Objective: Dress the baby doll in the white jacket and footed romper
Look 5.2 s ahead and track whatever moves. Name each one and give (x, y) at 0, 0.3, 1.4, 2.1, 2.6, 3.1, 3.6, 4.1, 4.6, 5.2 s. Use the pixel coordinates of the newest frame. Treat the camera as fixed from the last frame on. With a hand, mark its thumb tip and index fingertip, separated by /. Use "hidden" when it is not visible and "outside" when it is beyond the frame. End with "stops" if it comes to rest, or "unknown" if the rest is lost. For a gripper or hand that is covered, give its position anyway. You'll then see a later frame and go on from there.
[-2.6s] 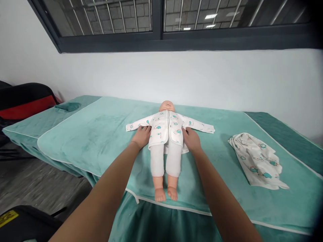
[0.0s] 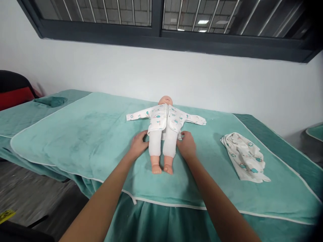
white printed romper pants: (245, 157) (245, 157) (245, 157) (245, 157) (245, 157) (245, 157) (245, 157) (245, 157) (245, 157) (239, 154)
left hand: (147, 140)/(149, 132) (150, 137)/(153, 133) (148, 136)/(147, 135) (144, 136)/(145, 137) (146, 135)/(146, 136) (145, 136)/(146, 137) (145, 137)/(146, 137) (145, 136)/(146, 136) (146, 134)/(146, 135) (147, 134)/(146, 133)
right hand: (177, 137)/(179, 133) (178, 133)/(179, 133) (183, 141)/(184, 132) (184, 140)/(185, 132) (171, 127)/(167, 123) (169, 109)/(171, 111) (166, 105)/(165, 104) (162, 144)/(162, 131) (202, 168)/(206, 155) (229, 161)/(231, 159)

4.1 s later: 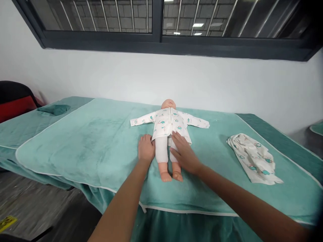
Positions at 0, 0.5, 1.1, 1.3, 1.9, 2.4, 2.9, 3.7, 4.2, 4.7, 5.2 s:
baby doll: (169, 134) (169, 134) (169, 134) (169, 134) (169, 134) (171, 133) (170, 129) (170, 123) stops
white printed romper pants: (253, 158) (253, 158) (249, 156) (222, 162) (212, 161) (211, 161) (211, 161) (210, 159) (202, 189) (172, 194) (174, 204)
left hand: (152, 141)/(152, 141) (152, 139)/(152, 140) (153, 139)/(152, 138) (153, 139)/(152, 138) (151, 145)/(147, 136) (174, 177)/(171, 159) (173, 166)/(170, 150) (169, 159)/(170, 151) (183, 177)/(188, 175) (171, 181)/(165, 161) (163, 169)/(156, 152)
right hand: (171, 149)/(169, 135) (214, 172)/(217, 158) (240, 163)/(241, 161) (208, 172)/(207, 169) (176, 177)/(182, 157) (180, 174)/(182, 157) (180, 165)/(179, 152) (185, 167)/(183, 158) (210, 205)/(204, 195) (193, 206)/(189, 193) (194, 171)/(194, 171)

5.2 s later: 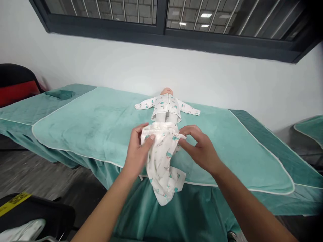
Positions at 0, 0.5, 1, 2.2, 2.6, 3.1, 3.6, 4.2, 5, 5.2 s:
white printed romper pants: (163, 158) (162, 164) (158, 160) (167, 177) (166, 160) (165, 151) (168, 134) (166, 130) (169, 132) (169, 131)
left hand: (156, 136)/(152, 127) (163, 131)/(157, 131) (159, 127)/(159, 128) (163, 158)/(162, 155) (171, 136)/(170, 137) (173, 128)/(170, 130) (180, 110)/(178, 111) (165, 111)/(164, 109) (173, 122)/(172, 116) (167, 116)/(167, 115)
right hand: (178, 140)/(179, 140) (175, 143)/(173, 146) (172, 149)/(166, 149) (174, 167)/(167, 167) (179, 142)/(177, 142) (178, 134)/(175, 133) (182, 119)/(180, 118) (180, 116)/(179, 116) (182, 112)/(181, 114) (181, 113)/(180, 114)

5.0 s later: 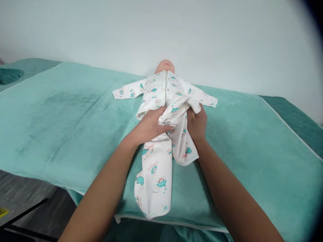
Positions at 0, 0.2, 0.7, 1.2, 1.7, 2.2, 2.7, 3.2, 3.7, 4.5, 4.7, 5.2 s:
white printed romper pants: (166, 145) (165, 143) (163, 142) (160, 140) (161, 141) (159, 143) (157, 144) (158, 136) (158, 134) (164, 142) (171, 153) (171, 166)
left hand: (174, 128)/(171, 116) (163, 116)/(162, 115) (161, 111)/(159, 107) (158, 108)/(157, 104) (163, 116)/(159, 104) (156, 108)/(154, 102) (153, 104)/(151, 107) (168, 122)/(164, 116) (158, 109)/(157, 107) (162, 123)/(162, 123) (167, 145)/(168, 148) (158, 176)/(154, 163)
right hand: (191, 108)/(189, 111) (189, 108)/(187, 111) (185, 110)/(185, 106) (166, 97)/(162, 99) (174, 91)/(164, 94) (160, 104)/(158, 107) (156, 124)/(156, 121) (162, 104)/(157, 104) (161, 122)/(156, 117) (159, 128)/(156, 121) (161, 136)/(158, 135) (160, 144)/(160, 144)

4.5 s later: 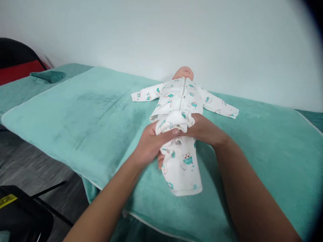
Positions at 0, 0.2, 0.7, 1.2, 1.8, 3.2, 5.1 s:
white printed baby jacket: (182, 95) (182, 95) (182, 95) (182, 95) (182, 95) (182, 95) (217, 109)
white printed romper pants: (178, 149) (183, 158) (180, 169) (174, 164) (173, 152) (166, 141) (168, 143)
left hand: (179, 130)/(177, 129) (182, 153)/(183, 156) (169, 184)/(165, 168) (154, 169)/(158, 162) (151, 130)/(151, 140) (152, 123)/(149, 134) (150, 114)/(145, 112)
right hand: (174, 134)/(171, 126) (175, 142)/(172, 140) (173, 150)/(173, 150) (168, 145)/(175, 149) (170, 149)/(170, 146) (173, 137)/(181, 142) (231, 122)/(241, 130)

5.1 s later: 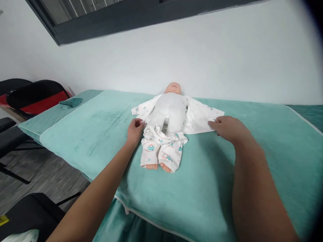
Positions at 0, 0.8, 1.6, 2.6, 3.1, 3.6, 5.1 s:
white printed baby jacket: (193, 114) (184, 109) stops
white printed romper pants: (163, 147) (169, 146) (171, 141) (169, 135) (169, 134) (170, 133) (171, 140)
left hand: (145, 124)/(142, 122) (150, 135)/(149, 135) (150, 124)/(151, 124) (154, 128)/(153, 121) (152, 125)/(154, 125) (154, 127)/(156, 126) (149, 114)/(146, 115)
right hand: (212, 123)/(219, 129) (183, 127)/(187, 129) (181, 122)/(183, 126) (176, 128)/(181, 124) (171, 132)/(171, 130) (172, 129)/(171, 125) (182, 121)/(181, 120)

